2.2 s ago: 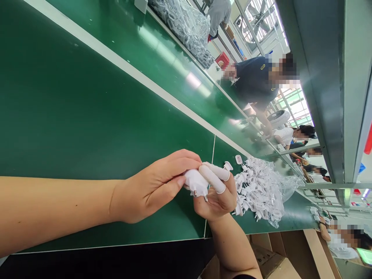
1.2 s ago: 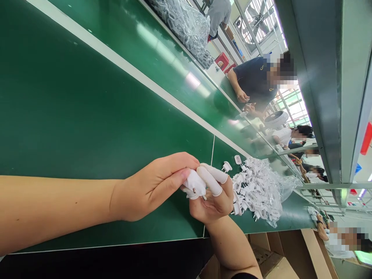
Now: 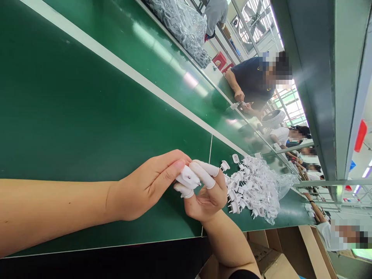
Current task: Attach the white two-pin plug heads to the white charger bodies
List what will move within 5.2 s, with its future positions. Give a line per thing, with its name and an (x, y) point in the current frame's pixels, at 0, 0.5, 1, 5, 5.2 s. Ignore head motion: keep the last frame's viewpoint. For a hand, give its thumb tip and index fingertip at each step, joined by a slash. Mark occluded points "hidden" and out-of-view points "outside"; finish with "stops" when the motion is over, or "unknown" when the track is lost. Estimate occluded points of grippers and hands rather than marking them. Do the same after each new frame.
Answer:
white charger body: hidden (258, 155) (258, 155) (224, 127) (221, 127)
white two-pin plug head: (225, 165) (225, 165) (225, 165) (215, 154) (219, 151)
left hand: (184, 161)/(191, 176) (183, 156)/(182, 177) (185, 156)/(187, 175) (222, 132)/(221, 122) (221, 132)/(220, 125)
right hand: (184, 183)/(195, 167) (179, 184)/(194, 166) (185, 184)/(197, 166) (219, 162)/(217, 155) (222, 155)/(223, 147)

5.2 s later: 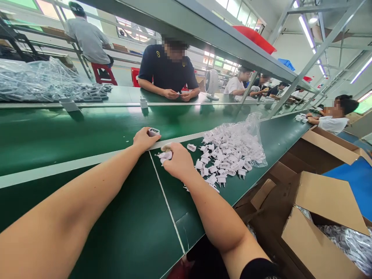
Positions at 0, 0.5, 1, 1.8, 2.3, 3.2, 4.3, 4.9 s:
white charger body: (154, 133) (114, 212) (115, 220) (114, 221) (113, 221) (102, 226) (108, 215) (89, 229)
white two-pin plug head: (164, 156) (140, 170) (103, 213) (95, 224) (92, 225) (101, 223) (113, 211) (96, 228)
left hand: (161, 136)/(155, 131) (120, 218)/(120, 190) (119, 229)/(127, 206) (114, 228)/(121, 220) (112, 228)/(122, 221) (112, 228)/(121, 220) (112, 223)/(121, 208) (66, 237)/(107, 217)
right hand: (166, 159)/(161, 151) (133, 168)/(139, 167) (90, 224)/(108, 204) (113, 213)/(85, 222) (107, 216)/(85, 222) (115, 212)/(100, 218) (108, 227)/(100, 203) (110, 220)/(93, 216)

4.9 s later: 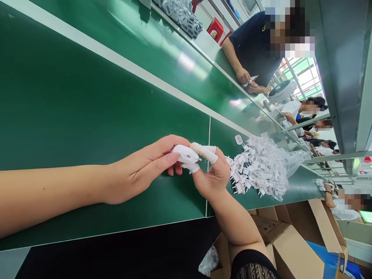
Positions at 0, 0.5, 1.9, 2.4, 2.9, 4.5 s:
white charger body: (183, 153) (181, 158) (181, 158) (179, 158) (176, 161) (132, 43)
white two-pin plug head: (187, 157) (184, 160) (178, 156) (171, 155) (168, 154) (131, 27)
left hand: (179, 150)/(192, 153) (180, 136)/(190, 157) (179, 147)/(192, 153) (184, 160)/(190, 157) (194, 172)/(184, 157) (199, 77)/(168, 71)
right hand: (190, 157)/(191, 147) (188, 163)/(191, 150) (191, 166)/(204, 149) (187, 165)/(197, 151) (185, 169)/(199, 154) (230, 139)/(232, 129)

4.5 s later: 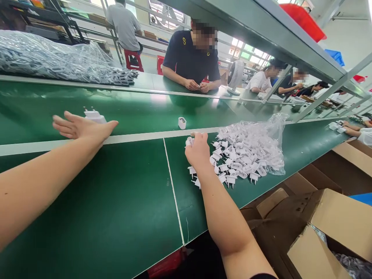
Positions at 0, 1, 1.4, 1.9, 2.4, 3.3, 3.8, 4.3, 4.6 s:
white charger body: (182, 123) (129, 185) (107, 199) (105, 199) (107, 199) (104, 201) (87, 201) (74, 212) (63, 215)
white two-pin plug head: (190, 142) (145, 162) (91, 198) (91, 200) (78, 203) (95, 203) (79, 205) (58, 224) (46, 225)
left hand: (124, 115)/(102, 125) (141, 185)/(144, 172) (129, 201)/(133, 190) (125, 198)/(129, 194) (124, 198)/(130, 193) (126, 199)/(131, 193) (109, 200)/(121, 186) (88, 209)/(115, 185) (85, 201)/(118, 190)
right hand: (191, 146)/(190, 136) (152, 162)/(157, 149) (133, 185)/(121, 179) (136, 186)/(118, 185) (132, 185)/(113, 179) (138, 186)/(120, 187) (132, 190)/(118, 181) (131, 194)/(115, 189) (123, 201)/(104, 194)

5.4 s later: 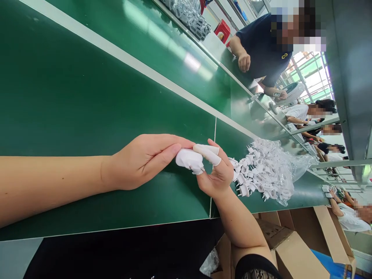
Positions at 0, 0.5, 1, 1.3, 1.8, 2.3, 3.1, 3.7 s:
white charger body: (188, 157) (192, 157) (195, 157) (189, 156) (193, 151) (182, 92) (166, 57) (166, 57)
white two-pin plug head: (191, 163) (192, 172) (195, 175) (194, 141) (198, 140) (188, 86) (168, 43) (168, 43)
white two-pin plug head: hidden hidden hidden hidden hidden (224, 162) (205, 142) (196, 145)
left hand: (179, 147)/(198, 149) (176, 165)/(200, 147) (179, 162)/(196, 149) (190, 136)/(189, 149) (188, 150)/(189, 144) (183, 97)/(176, 92) (177, 108)/(165, 87) (202, 147)/(192, 142)
right hand: (194, 162)/(195, 149) (201, 161)/(199, 151) (198, 163)/(195, 152) (187, 159)/(191, 141) (188, 155)/(192, 138) (229, 164)/(226, 154) (206, 143)/(206, 135) (199, 154)/(198, 139)

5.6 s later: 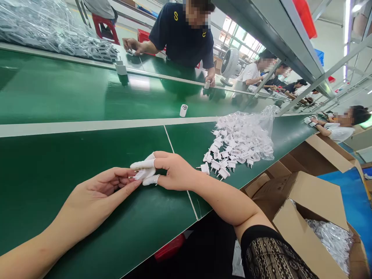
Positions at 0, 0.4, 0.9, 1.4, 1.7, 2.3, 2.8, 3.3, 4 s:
white charger body: (184, 111) (184, 111) (169, 108) (139, 172) (132, 176) (135, 176) (133, 176) (122, 177) (118, 180)
white two-pin plug head: (142, 174) (158, 169) (158, 164) (156, 155) (142, 170) (138, 173) (142, 172) (139, 176) (132, 182)
left hand: (145, 181)/(137, 173) (142, 140)/(137, 138) (173, 112)/(167, 112) (147, 175)/(146, 168) (149, 180)/(149, 172) (148, 178)/(150, 174) (147, 178)/(150, 174) (127, 176)/(142, 163) (129, 182)/(136, 165)
right hand: (151, 176)/(139, 172) (163, 170)/(154, 165) (166, 163)/(152, 160) (151, 159)/(153, 148) (148, 169)/(136, 162) (148, 166)/(130, 169) (148, 167)/(136, 170) (144, 172)/(131, 167) (140, 180)/(130, 169)

